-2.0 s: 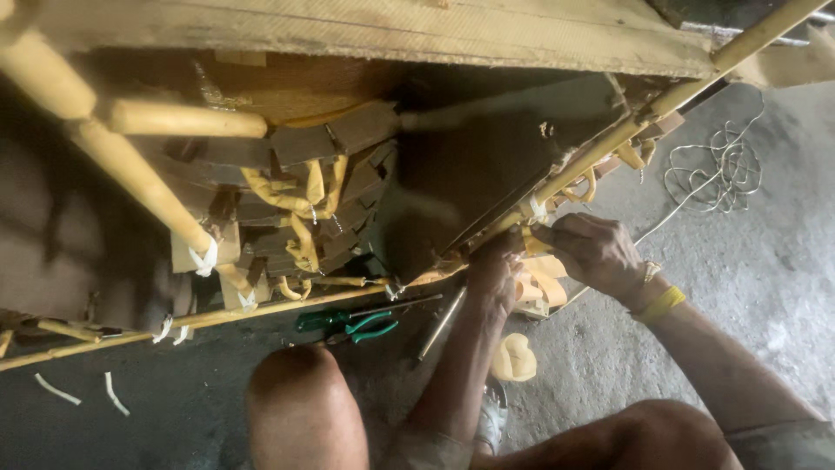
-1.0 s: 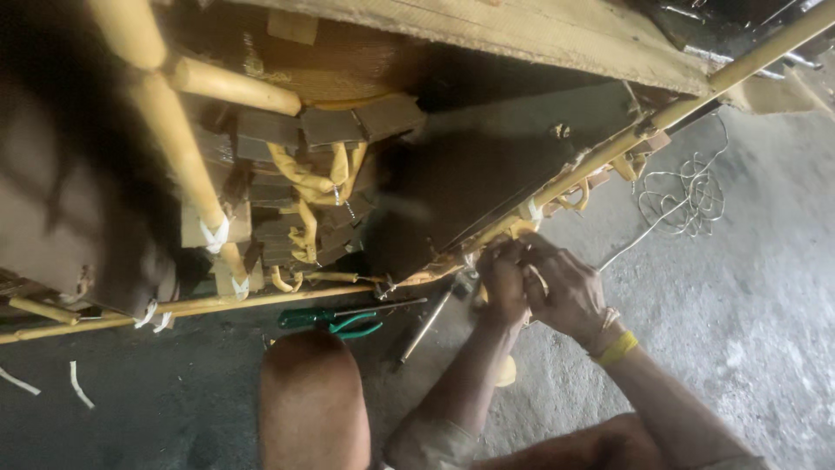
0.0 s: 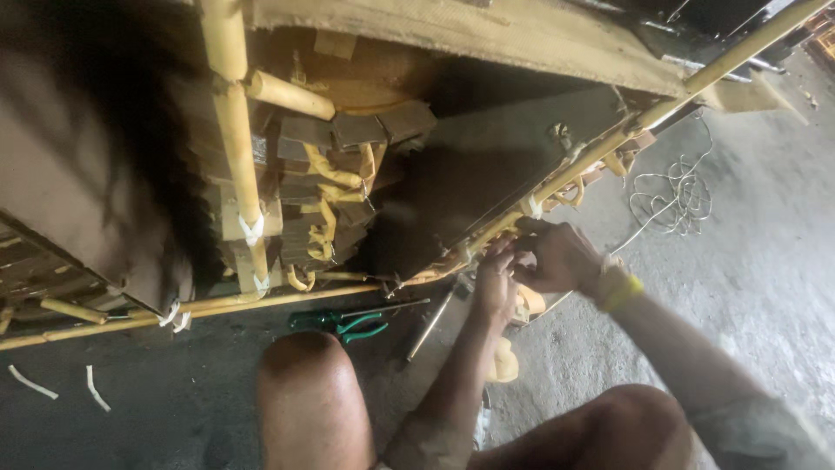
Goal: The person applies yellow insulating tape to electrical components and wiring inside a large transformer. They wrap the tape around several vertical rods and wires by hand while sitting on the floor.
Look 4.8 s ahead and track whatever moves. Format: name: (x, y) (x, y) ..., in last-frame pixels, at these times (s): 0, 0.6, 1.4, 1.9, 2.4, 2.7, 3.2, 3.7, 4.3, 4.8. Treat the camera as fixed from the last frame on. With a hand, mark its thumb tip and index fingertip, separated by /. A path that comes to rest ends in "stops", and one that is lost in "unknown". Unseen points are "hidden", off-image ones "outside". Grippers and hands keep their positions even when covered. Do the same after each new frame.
left hand: (515, 247)/(519, 232) (510, 242)/(512, 241) (498, 244)/(505, 247) (511, 236)/(523, 253) (506, 244)/(510, 245) (501, 248)/(510, 254) (518, 242)/(533, 265) (506, 236)/(519, 251) (498, 233)/(511, 252) (516, 225)/(522, 254)
right hand: (519, 266)/(516, 251) (540, 304)/(542, 289) (533, 250)/(537, 234) (551, 272)/(546, 254) (541, 241)/(532, 240) (531, 237)/(531, 237) (580, 252)/(573, 246) (585, 264)/(585, 255) (599, 277)/(599, 270) (594, 277)/(598, 268)

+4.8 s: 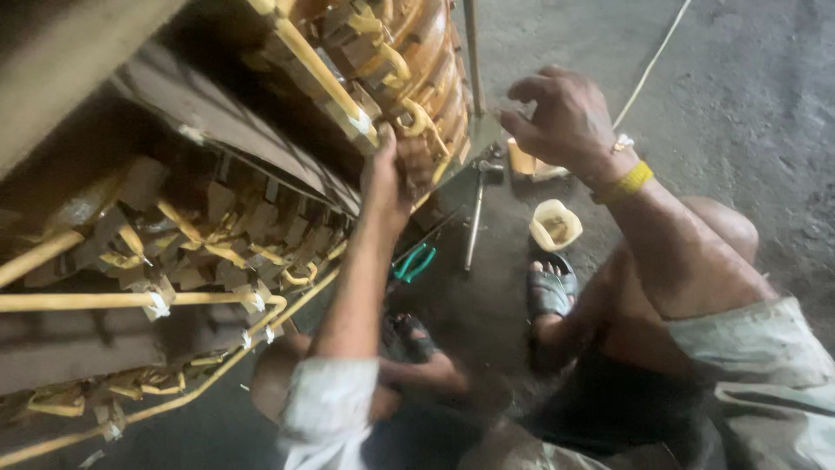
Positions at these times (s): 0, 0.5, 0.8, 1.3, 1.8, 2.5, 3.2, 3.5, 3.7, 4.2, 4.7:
long crumpled yellow paper tape: (522, 157) (522, 157) (522, 157) (522, 157) (540, 124) (471, 258) (490, 214) (464, 225) (522, 171) (444, 275) (446, 268)
left hand: (384, 131)/(420, 149) (473, 276)/(469, 278) (495, 359)/(489, 337) (483, 351)/(466, 323) (479, 349)/(468, 319) (451, 243)/(440, 238) (421, 248)/(404, 222) (447, 227)/(419, 210) (474, 207)/(459, 189) (402, 264)/(404, 263) (426, 301)/(409, 256)
right hand: (504, 117)/(512, 97) (494, 113)/(503, 95) (512, 99)/(515, 89) (555, 135)/(562, 140) (531, 154)/(543, 142) (467, 231)/(476, 222) (614, 67)/(606, 83) (608, 88)/(623, 57) (519, 193)/(501, 177) (499, 276)/(465, 252) (512, 249)/(494, 236)

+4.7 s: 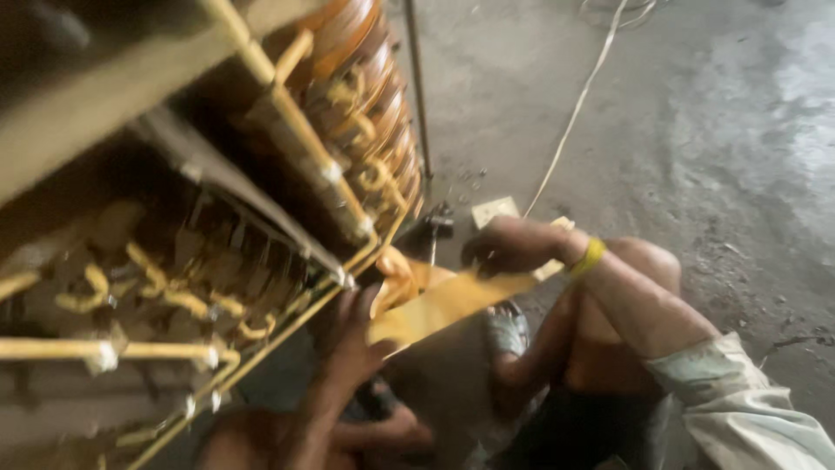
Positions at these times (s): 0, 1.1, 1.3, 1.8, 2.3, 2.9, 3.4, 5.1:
long crumpled yellow paper tape: (420, 303) (388, 294) (387, 291) (392, 292) (402, 274) (411, 264) (394, 293) (416, 266)
short yellow paper tape strip: hidden hidden hidden hidden hidden hidden (500, 154) (398, 278)
left hand: (396, 342)/(378, 298) (391, 305)/(396, 302) (386, 301)/(391, 296) (391, 293)/(388, 311) (377, 260)/(378, 281) (389, 258)/(393, 269) (344, 249)/(357, 259) (476, 293)/(466, 265)
right hand: (477, 283)/(459, 273) (444, 202)/(442, 198) (444, 197)/(442, 196) (457, 192)/(456, 190) (471, 174)/(472, 177) (503, 162)/(503, 163) (555, 123)/(551, 125) (410, 273)/(386, 246)

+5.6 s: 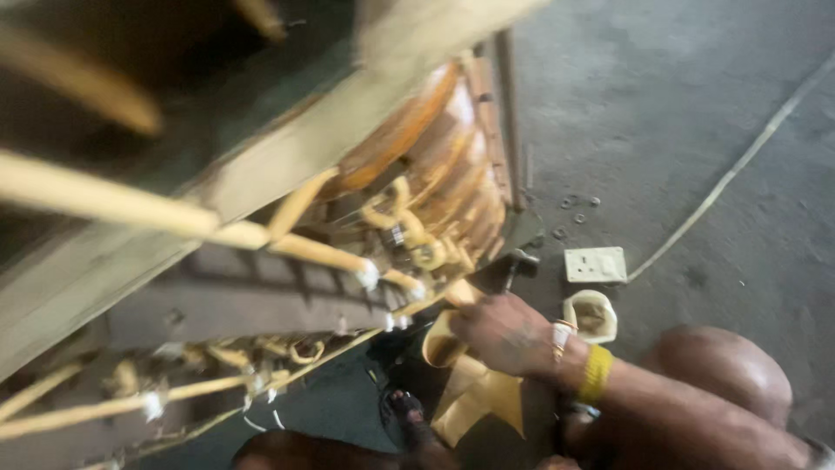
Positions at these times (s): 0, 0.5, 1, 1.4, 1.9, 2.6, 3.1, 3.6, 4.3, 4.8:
short yellow paper tape strip: (496, 392) (572, 280) (475, 274) (456, 255) (458, 314) (471, 341) (440, 333) (455, 330) (498, 255) (484, 264)
left hand: (510, 353)/(507, 336) (455, 232)/(428, 195) (460, 217)/(438, 197) (444, 212)/(427, 180) (450, 197)/(437, 174) (448, 198)/(438, 182) (426, 193)/(421, 183) (411, 209)/(406, 194) (431, 212)/(400, 168) (433, 182)/(388, 147)
right hand: (469, 340)/(466, 332) (654, 237)/(645, 221) (494, 246)/(482, 227) (467, 225)/(452, 191) (465, 216)/(440, 174) (469, 212)/(445, 190) (466, 231)/(440, 195) (455, 234)/(427, 199) (509, 216)/(500, 168) (506, 241)/(505, 202)

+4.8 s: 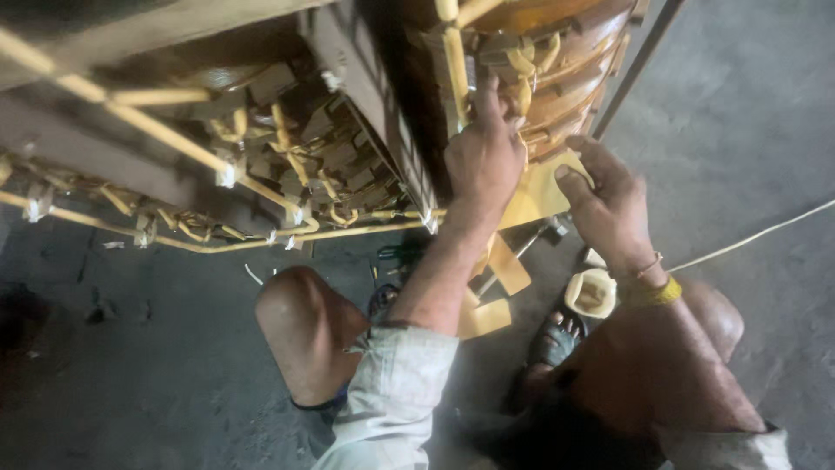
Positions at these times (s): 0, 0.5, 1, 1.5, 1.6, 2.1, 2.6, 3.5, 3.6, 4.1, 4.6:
short yellow paper tape strip: (538, 192) (514, 285) (593, 300) (594, 321) (596, 322) (610, 329) (609, 328) (593, 327) (593, 329) (594, 331) (604, 331)
left hand: (512, 119)/(489, 73) (512, 312)/(518, 273) (510, 265)/(519, 263) (507, 284)/(518, 281) (506, 282)/(518, 281) (537, 300)/(528, 295) (526, 293)/(529, 285) (496, 296)/(515, 293) (492, 297)/(511, 295) (502, 301)/(510, 300) (533, 305)/(507, 301)
right hand: (564, 172)/(571, 143) (572, 249)/(567, 246) (705, 332)/(697, 317) (711, 366)/(705, 353) (713, 367)/(704, 358) (698, 353)/(703, 350) (708, 360)/(710, 337) (704, 370)/(700, 355) (702, 372)/(698, 363) (707, 378)/(694, 378) (685, 350)/(717, 366)

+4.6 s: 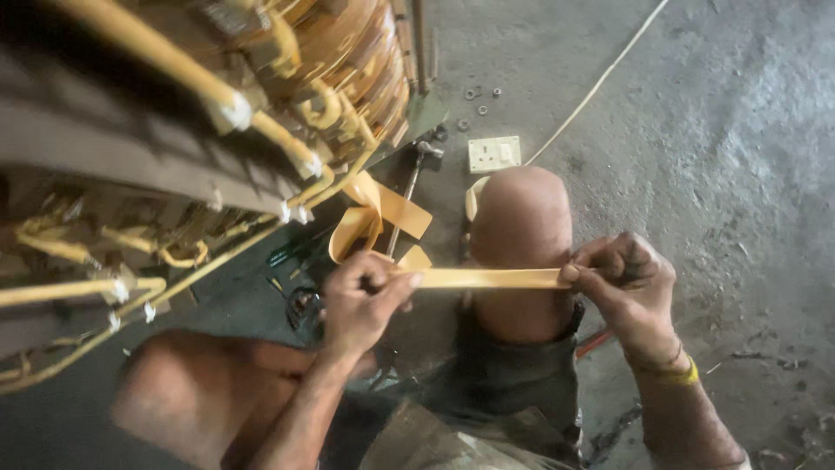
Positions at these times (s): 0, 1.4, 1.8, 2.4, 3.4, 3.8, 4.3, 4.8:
short yellow paper tape strip: (489, 278) (395, 234) (441, 276) (399, 305) (324, 303) (325, 302) (328, 251) (337, 275)
left hand: (412, 277)/(384, 284) (443, 315)/(446, 258) (415, 287)/(431, 286) (416, 271)/(423, 233) (335, 228)/(350, 227) (330, 220)/(343, 223) (320, 212)/(332, 195) (333, 241)/(349, 216)
right hand: (569, 266)/(600, 271) (464, 312)/(451, 288) (465, 259)/(450, 240) (448, 260)/(432, 223) (482, 232)/(489, 212) (490, 236)/(484, 220) (390, 217)/(377, 187) (315, 226)/(293, 220)

